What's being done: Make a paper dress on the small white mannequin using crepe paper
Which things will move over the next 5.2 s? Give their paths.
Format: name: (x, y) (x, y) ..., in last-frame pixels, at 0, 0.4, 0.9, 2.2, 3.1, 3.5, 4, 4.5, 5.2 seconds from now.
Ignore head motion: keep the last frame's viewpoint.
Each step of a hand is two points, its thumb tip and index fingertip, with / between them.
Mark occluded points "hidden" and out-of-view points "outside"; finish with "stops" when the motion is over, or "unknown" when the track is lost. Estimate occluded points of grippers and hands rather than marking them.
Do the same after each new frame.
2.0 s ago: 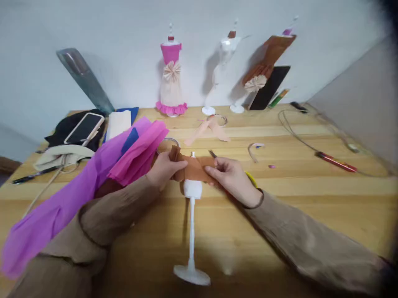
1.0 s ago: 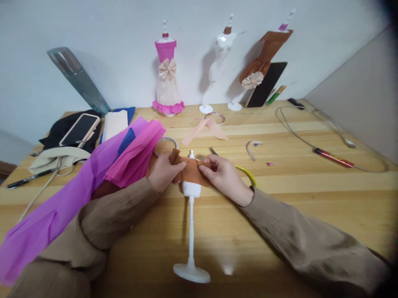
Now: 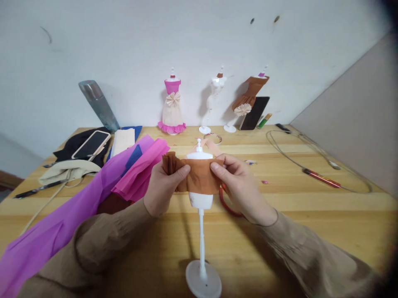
small white mannequin on a stand: (201, 202) (203, 203) (203, 207) (205, 207) (203, 206) (204, 212) (204, 212) (205, 208) (205, 205)
left hand: (193, 167)/(179, 170) (196, 168)/(183, 169) (193, 164)/(182, 168) (195, 166)/(180, 172) (193, 166)/(176, 171) (195, 170)/(189, 168) (201, 187)/(201, 169) (200, 183)/(199, 170) (202, 181)/(194, 176)
right hand: (210, 164)/(218, 174) (212, 161)/(219, 174) (209, 161)/(219, 173) (209, 166)/(208, 166) (210, 168)/(206, 164) (211, 172)/(204, 168) (209, 172)/(202, 169) (215, 180)/(204, 167) (213, 178)/(204, 166)

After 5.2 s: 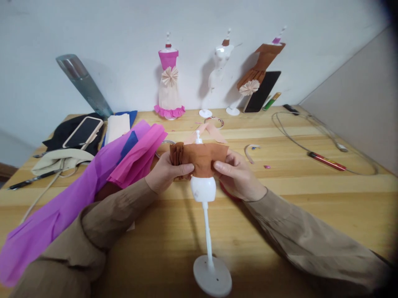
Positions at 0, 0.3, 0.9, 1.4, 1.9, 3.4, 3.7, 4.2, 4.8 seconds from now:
small white mannequin on a stand: (204, 192) (203, 188) (203, 186) (199, 185) (199, 183) (200, 184) (201, 183) (203, 177) (203, 181)
brown crepe paper strip: (200, 158) (199, 156) (199, 154) (196, 153) stops
right hand: (213, 164)/(203, 152) (205, 169)/(205, 151) (206, 163)/(204, 148) (198, 161)/(203, 151) (201, 158)/(205, 147) (205, 161)/(201, 154) stops

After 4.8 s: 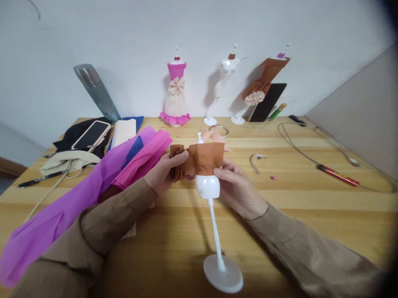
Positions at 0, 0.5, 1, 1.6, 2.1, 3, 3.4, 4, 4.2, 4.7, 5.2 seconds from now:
small white mannequin on a stand: (208, 190) (209, 191) (209, 192) (208, 195) (206, 197) (207, 204) (206, 203) (199, 194) (201, 196) (197, 192) (199, 197)
brown crepe paper strip: (200, 159) (199, 160) (200, 160) (199, 162) (202, 163) (201, 167) (201, 167) (198, 160) (199, 160) (208, 163) (206, 171)
left hand: (193, 152)/(193, 161) (196, 157)/(191, 164) (202, 166)/(192, 172) (200, 167)/(197, 168) (202, 165)/(198, 167) (204, 174)/(203, 167) (205, 174)/(206, 165) (202, 167)/(197, 163) (205, 169)/(197, 161) (211, 181)/(208, 125) (210, 190)/(212, 137)
right hand: (211, 170)/(207, 160) (212, 171)/(209, 161) (213, 172)/(206, 160) (213, 173)/(207, 162) (209, 172)/(205, 158) (211, 175)/(204, 170) (211, 173)/(205, 166) (214, 178)/(213, 177) (210, 178)/(211, 178) (212, 182)/(216, 180) (209, 187)/(216, 182)

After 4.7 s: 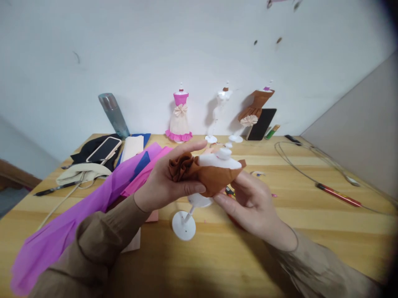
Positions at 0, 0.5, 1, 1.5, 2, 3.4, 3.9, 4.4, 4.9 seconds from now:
small white mannequin on a stand: (199, 201) (201, 205) (203, 200) (204, 194) (207, 201) (210, 204) (213, 202) (213, 198) (217, 188)
brown crepe paper strip: (208, 177) (206, 184) (207, 170) (205, 166) (200, 171) (209, 197) (218, 202) (223, 209) (199, 178)
left hand: (210, 191)/(207, 148) (209, 199)/(210, 157) (211, 183)/(215, 169) (210, 180)/(197, 170) (196, 166)/(174, 168) (199, 199)/(203, 201) (210, 213)/(213, 213) (226, 231)/(222, 221) (188, 171)/(186, 172)
right hand: (212, 194)/(215, 193) (209, 198)/(216, 195) (211, 184)/(222, 190) (208, 183)/(222, 186) (219, 191)/(206, 176) (222, 194)/(206, 185) (220, 197)/(206, 184) (222, 199)/(208, 184) (203, 190)/(213, 167)

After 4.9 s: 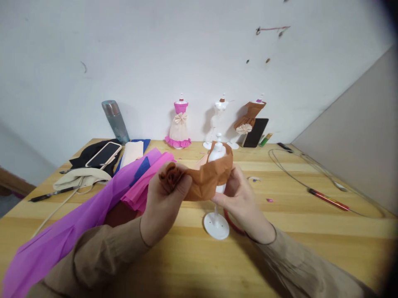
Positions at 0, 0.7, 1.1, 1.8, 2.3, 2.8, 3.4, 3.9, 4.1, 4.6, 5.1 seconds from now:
small white mannequin on a stand: (218, 191) (213, 189) (209, 190) (203, 200) stops
brown crepe paper strip: (201, 181) (195, 167) (195, 168) (200, 170) (203, 171) (205, 173) (204, 175) (201, 174) (202, 175) stops
left hand: (192, 174)/(189, 176) (189, 166)/(180, 166) (206, 183)/(198, 181) unknown
right hand: (205, 193)/(214, 171) (207, 180)/(206, 155) (198, 187)/(204, 155) (215, 172)/(206, 166) (215, 175)/(217, 179) (209, 180)/(207, 175) (209, 178)/(217, 187) (209, 180)/(221, 191) (208, 179)/(219, 188) (208, 180)/(211, 185) (210, 176)/(211, 183)

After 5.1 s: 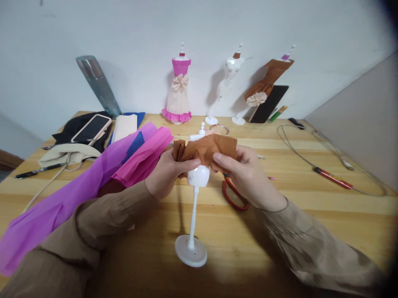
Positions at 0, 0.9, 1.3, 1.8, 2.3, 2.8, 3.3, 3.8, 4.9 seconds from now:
small white mannequin on a stand: (198, 178) (196, 179) (194, 182) (194, 184) stops
left hand: (206, 162)/(198, 159) (205, 148)/(183, 157) (199, 147)/(182, 154) (200, 150)/(182, 154) (204, 150)/(191, 152) (203, 149)/(189, 154) (202, 148)/(189, 155) (208, 166)/(201, 149) (208, 163)/(204, 149)
right hand: (211, 154)/(211, 161) (207, 153)/(205, 154) (209, 149)/(203, 146) (208, 151)/(200, 149) (211, 150)/(203, 152) (214, 148)/(206, 150) stops

